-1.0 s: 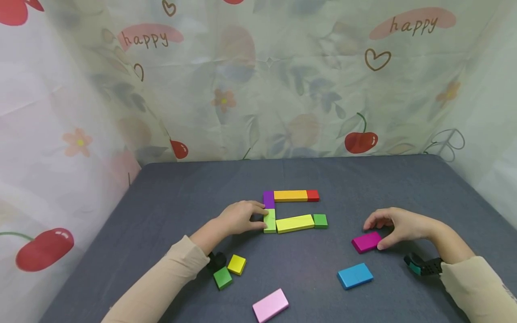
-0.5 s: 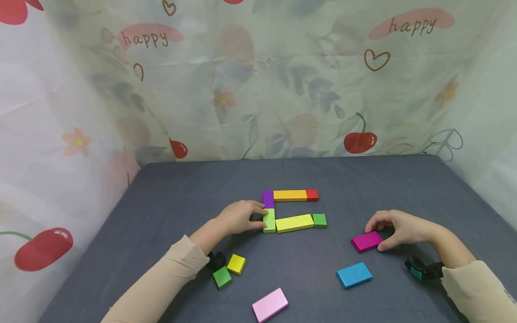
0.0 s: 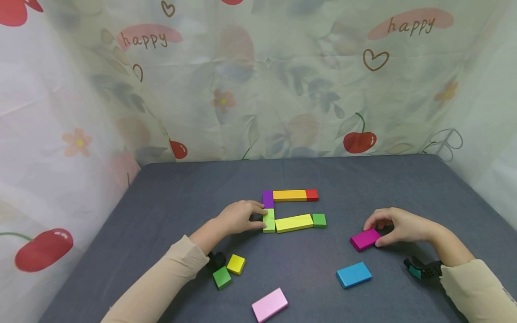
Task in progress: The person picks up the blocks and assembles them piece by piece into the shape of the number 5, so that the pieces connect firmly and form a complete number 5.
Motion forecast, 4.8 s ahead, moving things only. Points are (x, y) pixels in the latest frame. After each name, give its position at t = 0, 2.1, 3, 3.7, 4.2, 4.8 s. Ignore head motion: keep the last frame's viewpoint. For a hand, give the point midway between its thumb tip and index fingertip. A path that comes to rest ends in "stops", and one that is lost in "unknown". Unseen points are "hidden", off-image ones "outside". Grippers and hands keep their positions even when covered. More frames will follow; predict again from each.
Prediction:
magenta rectangular block: (365, 239) (334, 238) (326, 240) (322, 242) stops
right hand: (366, 234) (333, 233) (325, 235) stops

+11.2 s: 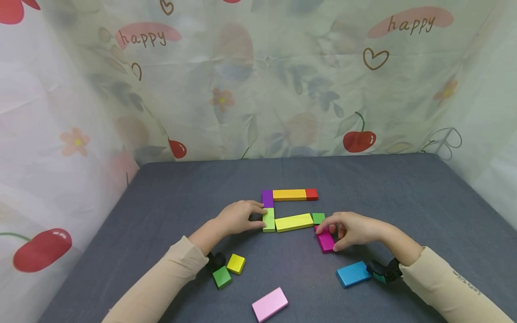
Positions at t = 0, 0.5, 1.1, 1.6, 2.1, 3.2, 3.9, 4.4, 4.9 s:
blue rectangular block: (354, 274) (354, 274) (354, 274) (353, 274) (352, 274) (333, 268) (327, 267) stops
right hand: (321, 239) (325, 236) (343, 253) (350, 268) (350, 270) (331, 266) (322, 264) stops

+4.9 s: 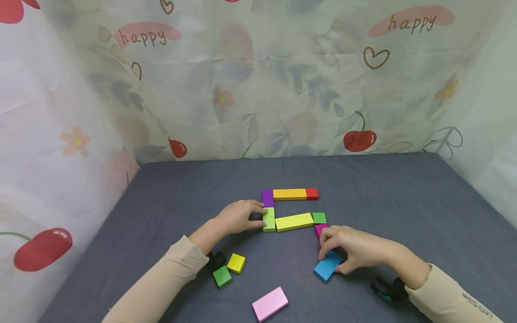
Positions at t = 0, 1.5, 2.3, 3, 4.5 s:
light pink rectangular block: (270, 304) (270, 304) (270, 304) (272, 304) (293, 278)
right hand: (325, 263) (307, 265) (278, 292) (276, 298) (297, 274)

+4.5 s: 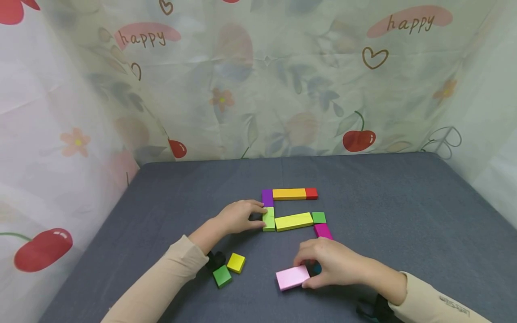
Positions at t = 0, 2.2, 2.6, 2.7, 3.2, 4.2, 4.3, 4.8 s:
light pink rectangular block: (292, 277) (303, 283) stops
right hand: (296, 274) (306, 281) stops

